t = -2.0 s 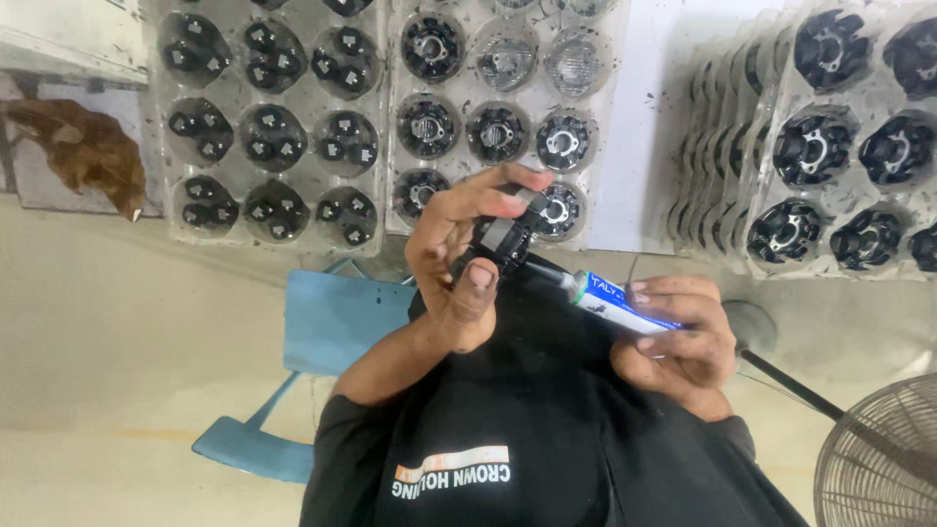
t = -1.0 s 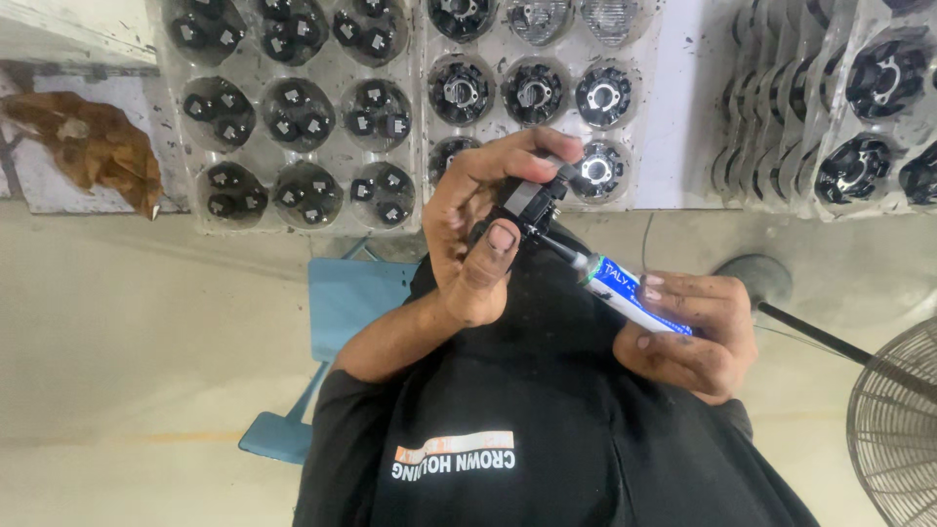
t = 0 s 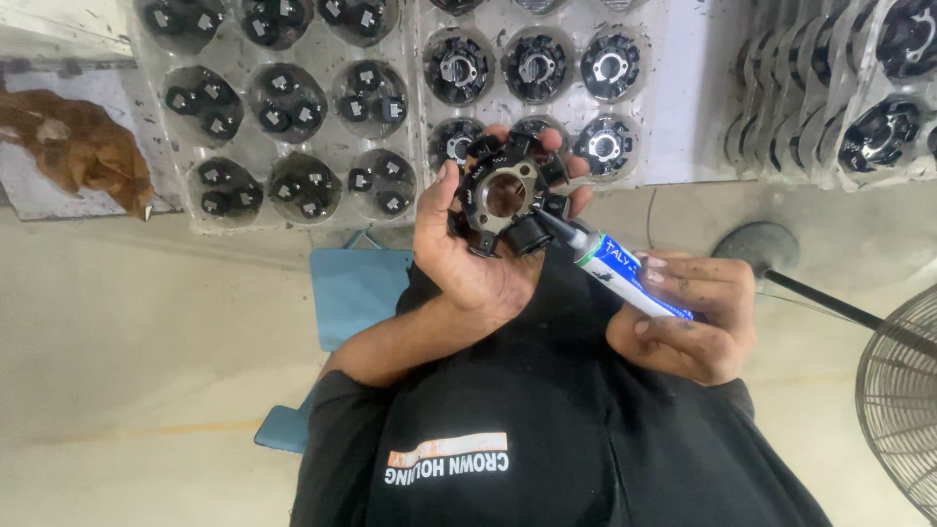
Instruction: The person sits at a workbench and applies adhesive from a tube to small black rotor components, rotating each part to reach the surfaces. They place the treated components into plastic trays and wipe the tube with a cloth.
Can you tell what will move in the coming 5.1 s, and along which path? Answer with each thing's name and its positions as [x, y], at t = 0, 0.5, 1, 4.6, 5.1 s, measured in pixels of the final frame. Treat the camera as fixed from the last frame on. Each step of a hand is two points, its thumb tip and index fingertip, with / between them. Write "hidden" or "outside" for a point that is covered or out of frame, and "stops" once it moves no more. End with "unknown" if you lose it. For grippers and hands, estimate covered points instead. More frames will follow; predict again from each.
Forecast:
blue and white adhesive tube: [621, 274] [621, 264] [759, 217] hidden hidden
black rotor with metal hub: [507, 195] [512, 186] [509, 20] hidden hidden
clear plastic rotor tray: [537, 56] [537, 56] [537, 56] outside outside
left hand: [443, 168]/[505, 141] [448, 153]/[511, 130] outside [436, 172]/[409, 165] [334, 213]/[314, 219]
right hand: [644, 277]/[659, 312] [642, 263]/[662, 306] [755, 227]/[792, 254] unknown

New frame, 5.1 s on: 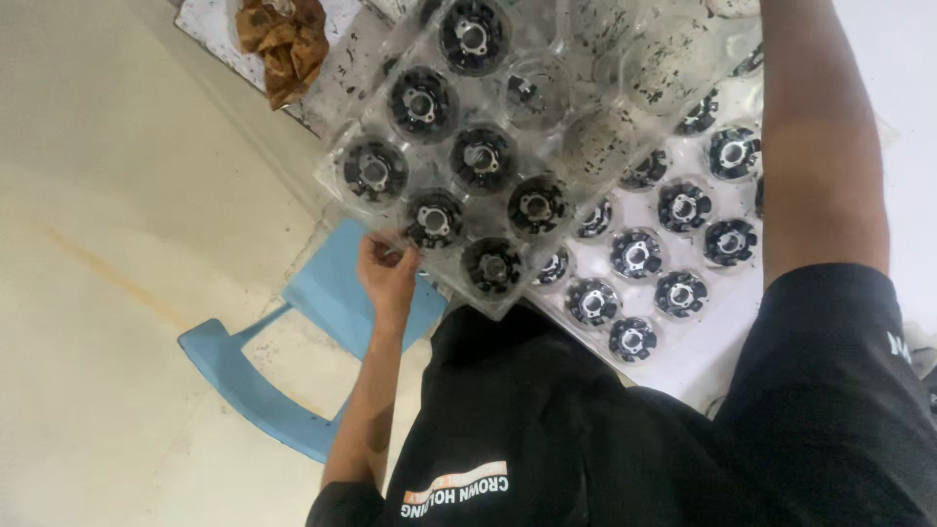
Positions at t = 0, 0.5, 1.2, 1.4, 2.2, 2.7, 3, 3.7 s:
blue and white adhesive tube: hidden outside [526, 185] [504, 193] [453, 202] [481, 218] [482, 230] [487, 235]
stained orange cloth: [283, 44] [283, 44] [284, 36] [297, 50] [420, 115] [453, 140] [478, 154] [455, 164]
left hand: [414, 240]/[395, 230] [277, 77]/[257, 47] [286, 45]/[257, 26] [297, 61]/[267, 35] [390, 166]/[377, 134] [414, 194]/[426, 151] [431, 200]/[439, 168] [440, 209]/[436, 172]

